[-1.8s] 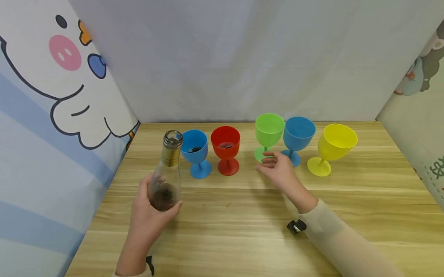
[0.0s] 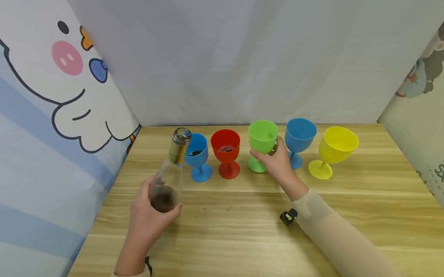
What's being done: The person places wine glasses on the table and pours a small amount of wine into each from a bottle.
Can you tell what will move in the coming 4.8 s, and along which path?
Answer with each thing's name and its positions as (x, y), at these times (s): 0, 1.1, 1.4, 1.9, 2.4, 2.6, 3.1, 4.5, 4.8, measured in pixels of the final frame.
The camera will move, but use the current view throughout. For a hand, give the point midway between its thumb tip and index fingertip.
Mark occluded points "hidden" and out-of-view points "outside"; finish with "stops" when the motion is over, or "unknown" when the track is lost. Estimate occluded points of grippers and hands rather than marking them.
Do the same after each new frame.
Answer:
clear glass wine bottle: (169, 177) (179, 184) (178, 186) (179, 186) (179, 183) (178, 185) (177, 184) (174, 182) (173, 182)
green plastic goblet: (262, 143) (263, 172) (263, 175) (262, 179) (265, 179) (265, 181) (265, 182) (263, 188) (262, 188)
left hand: (172, 187) (172, 187) (170, 186) (171, 185) (171, 182) (170, 181) (169, 179) (167, 175) (166, 175)
right hand: (255, 141) (255, 171) (255, 174) (253, 178) (256, 179) (257, 181) (256, 182) (255, 188) (254, 187)

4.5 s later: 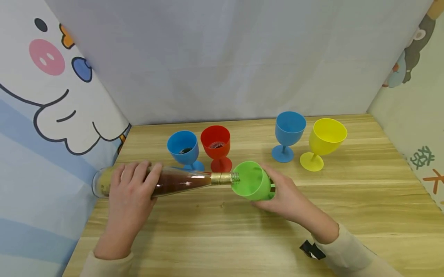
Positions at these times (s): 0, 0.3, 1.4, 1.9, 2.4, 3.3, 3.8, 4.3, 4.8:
green plastic goblet: (254, 182) (254, 183) (254, 183) (253, 183) (253, 182) (257, 175) (256, 166) (253, 154) (249, 146)
left hand: (157, 174) (157, 174) (157, 172) (156, 173) (157, 175) (165, 184) stops
right hand: (246, 182) (246, 182) (246, 182) (247, 182) (246, 182) (249, 176) (248, 166) (244, 154) (241, 146)

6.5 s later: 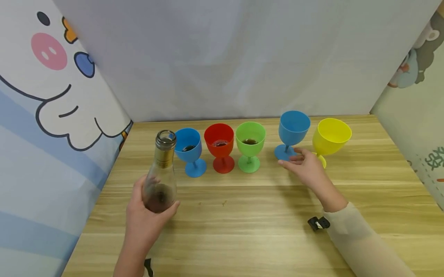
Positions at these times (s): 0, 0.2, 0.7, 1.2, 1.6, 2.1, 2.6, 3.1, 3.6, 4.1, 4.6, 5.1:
clear glass wine bottle: (161, 178) (161, 178) (161, 179) (161, 179) (165, 179) (172, 184) (179, 183) (180, 185) (180, 184) (178, 184) stops
blue plastic goblet: (292, 133) (292, 133) (293, 133) (288, 135) (287, 142) (283, 160) (275, 170) (270, 174) (270, 178) (269, 179) stops
right hand: (281, 153) (284, 150) (284, 140) (281, 134) (280, 142) (274, 160) (267, 171) (263, 175) (264, 179) (264, 180) stops

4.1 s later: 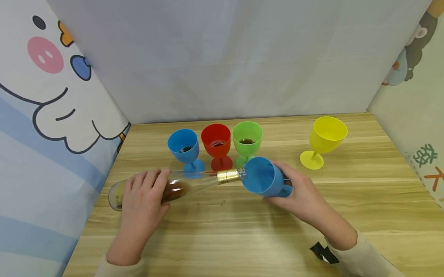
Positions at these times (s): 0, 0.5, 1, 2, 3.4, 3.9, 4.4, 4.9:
left hand: (168, 182) (167, 181) (167, 179) (166, 178) (163, 174) (162, 175) (167, 178) (172, 181)

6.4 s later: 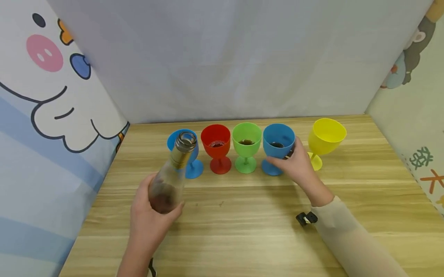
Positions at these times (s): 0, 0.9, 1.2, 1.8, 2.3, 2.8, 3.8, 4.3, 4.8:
clear glass wine bottle: (170, 178) (173, 184) (172, 185) (171, 186) (170, 186) (171, 185) (180, 184) (185, 184) (185, 184)
yellow plastic goblet: (324, 142) (324, 142) (324, 142) (324, 142) (325, 141) (323, 149) (280, 178) (274, 180) (275, 181)
right hand: (270, 146) (281, 158) (290, 162) (319, 149) (316, 140) (310, 149) (271, 177) (266, 180) (267, 181)

